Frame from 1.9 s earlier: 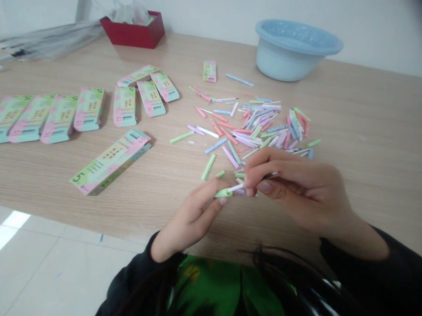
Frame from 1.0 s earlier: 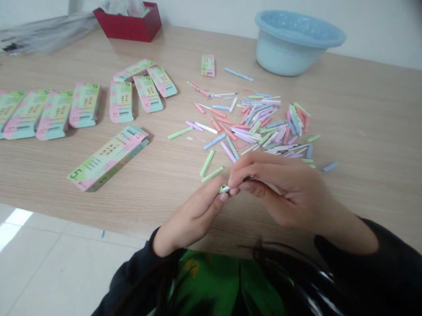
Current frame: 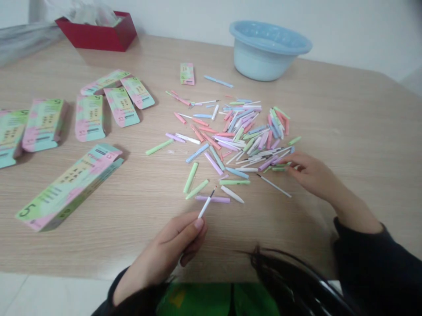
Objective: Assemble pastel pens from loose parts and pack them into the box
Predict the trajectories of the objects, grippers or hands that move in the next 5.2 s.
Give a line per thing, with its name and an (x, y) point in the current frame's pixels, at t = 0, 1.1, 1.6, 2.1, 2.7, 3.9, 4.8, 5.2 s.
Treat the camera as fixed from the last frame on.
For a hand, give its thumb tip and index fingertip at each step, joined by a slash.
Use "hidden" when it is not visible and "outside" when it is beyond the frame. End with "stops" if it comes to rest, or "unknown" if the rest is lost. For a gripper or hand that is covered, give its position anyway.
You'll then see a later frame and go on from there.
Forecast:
white ink refill: (206, 205) (197, 202) hidden hidden (209, 203) (201, 200) (201, 202) (204, 209)
green tapered pen grip section: (197, 189) (197, 189) (197, 189) (197, 189) (197, 189) (197, 189) (232, 156) (216, 183)
left hand: (206, 218)/(196, 246) (193, 215)/(203, 214) unknown
right hand: (286, 165)/(278, 164) (244, 131)/(239, 136) (232, 134)/(230, 137) (229, 133)/(229, 137) (225, 182)/(225, 187) (219, 178)/(214, 173) (227, 163)/(223, 162) (210, 191)/(209, 187)

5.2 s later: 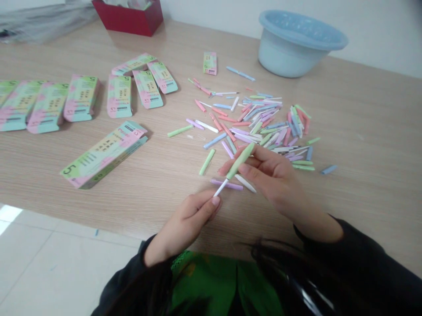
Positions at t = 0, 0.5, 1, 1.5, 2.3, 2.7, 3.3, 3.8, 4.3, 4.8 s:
green pen barrel: hidden (224, 197) (226, 195) (228, 192) (232, 195) (236, 204) (182, 147) (191, 133) (192, 147) (196, 154)
white ink refill: (221, 188) (232, 190) (233, 187) (234, 190) (307, 159) (267, 175) hidden hidden hidden hidden
green tapered pen grip section: (241, 161) (251, 170) (252, 169) (256, 173) (373, 122) (297, 150) (248, 167) (243, 168) (261, 166) (256, 176)
left hand: (223, 197)/(217, 220) (234, 204)/(245, 190) (233, 190)/(238, 203) (232, 194)/(235, 209) (236, 202)/(239, 208) (232, 208)/(247, 209) (180, 150)/(183, 147) (192, 141)/(194, 150) (188, 152)/(190, 157) (194, 158)/(200, 153)
right hand: (234, 168)/(232, 166) (245, 177)/(240, 179) (245, 177)/(239, 178) (244, 183)/(236, 187) (340, 131)/(339, 133) (285, 157)/(279, 163) (251, 175)/(243, 169) (247, 177)/(238, 170) (264, 170)/(260, 165) (260, 180)/(257, 167)

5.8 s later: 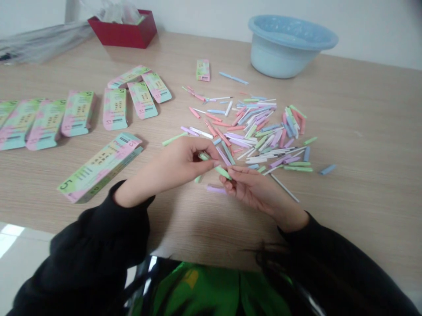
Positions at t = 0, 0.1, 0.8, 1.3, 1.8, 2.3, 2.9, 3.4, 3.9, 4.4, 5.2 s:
green pen barrel: (218, 168) (211, 162) (177, 156) (179, 152) stops
green pen barrel: (198, 179) (198, 179) (198, 179) (198, 179) (198, 179) (198, 179) (205, 162) (220, 160) (222, 164) (221, 164) (197, 155)
small green pen clicker: hidden hidden hidden hidden (225, 173) (222, 173) (232, 163) (234, 158) (230, 157) (228, 158) hidden
left hand: (219, 163)/(219, 168) (212, 157)/(210, 161) (178, 154)/(175, 155) (226, 184)/(224, 189) (225, 177)/(221, 180) (223, 177)/(220, 180) (213, 168)/(200, 164) (216, 169)/(215, 174) (217, 169)/(220, 178) (217, 169)/(218, 181) (200, 161)/(213, 170)
right hand: (225, 172)/(222, 174) (225, 174)/(224, 176) (231, 166)/(234, 170) (220, 172)/(220, 167) (226, 172)/(226, 174) (223, 176)/(222, 175) (237, 166)/(234, 165) (243, 159)/(237, 161) (239, 157)/(233, 160) (237, 159)/(230, 161) (246, 159)/(227, 156)

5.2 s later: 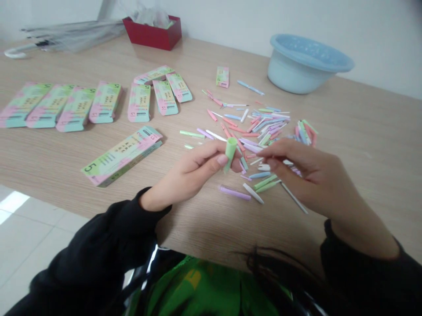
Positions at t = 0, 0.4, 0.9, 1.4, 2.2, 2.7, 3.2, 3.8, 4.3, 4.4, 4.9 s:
green tapered pen grip section: (267, 186) (267, 186) (267, 186) (279, 180) (361, 136) (313, 148) (278, 162) (275, 164) (271, 167) (266, 167) (262, 169)
green pen barrel: (229, 153) (228, 148) (235, 175) (240, 184) (251, 191) (251, 187) (244, 183) (249, 179) (251, 180) (251, 181) (239, 195)
left hand: (231, 158)/(240, 169) (230, 153)/(236, 166) (235, 180)/(235, 194) (242, 188)/(241, 202) (249, 193)/(257, 206) (249, 191)/(252, 206) (241, 184)/(250, 189) (251, 188)/(245, 188) (253, 186)/(242, 189) (252, 183)/(247, 191) (244, 179)/(248, 202)
right hand: (269, 162)/(253, 158) (282, 184)/(269, 181) (271, 185)/(264, 187) (276, 182)/(265, 179) (318, 127)/(312, 131) (283, 154)/(280, 156) (264, 169)/(258, 167) (257, 173)/(252, 172) (253, 176)/(253, 175) (252, 179)/(252, 178) (253, 182)/(250, 183)

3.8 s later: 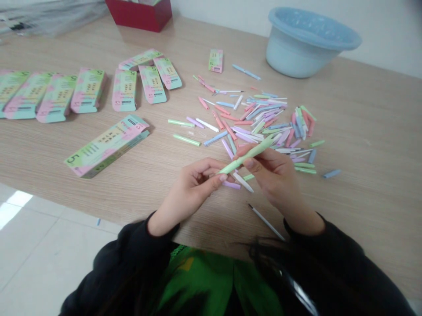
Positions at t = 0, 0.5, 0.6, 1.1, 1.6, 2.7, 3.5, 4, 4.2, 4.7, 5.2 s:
green tapered pen grip section: (257, 150) (255, 154) (249, 154) (246, 157) (245, 161) (247, 161) (252, 162) (253, 160) (256, 162) (257, 159) (251, 162)
green pen barrel: (230, 168) (233, 168) (233, 170) (220, 185) (228, 172) (232, 172) (232, 175) (227, 180) (234, 177) (225, 173) (230, 173)
left hand: (234, 177)/(229, 178) (237, 174)/(227, 178) (236, 172)/(232, 181) (228, 168)/(234, 192) (230, 171)/(229, 189) (232, 175)/(239, 189) (232, 178)/(236, 197) (232, 175)/(242, 190) (233, 180)/(238, 197) (233, 177)/(239, 175) (235, 181)/(237, 187)
right hand: (239, 161)/(235, 160) (238, 165)/(239, 163) (236, 168)/(237, 167) (235, 171)/(234, 172) (232, 172)/(232, 170) (232, 171)/(236, 171) (238, 172)/(240, 172) (239, 169)/(242, 171) (241, 173)/(243, 173) (241, 165)/(243, 168) (236, 167)/(238, 172)

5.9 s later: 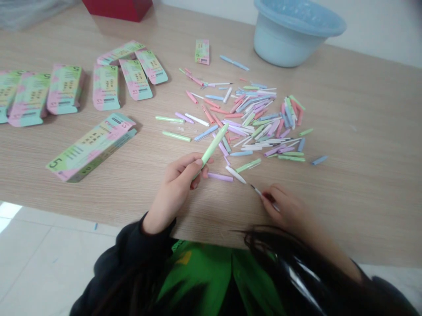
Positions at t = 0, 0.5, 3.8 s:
green tapered pen grip section: (218, 138) (226, 143) hidden
white ink refill: (264, 197) (268, 170) (259, 185)
long pastel pen box: (92, 147) (92, 147) (181, 213)
left hand: (205, 161)/(214, 167) (212, 166)/(218, 173) (163, 262)/(205, 197)
right hand: (262, 197)/(260, 203) (267, 168)/(265, 159) unknown

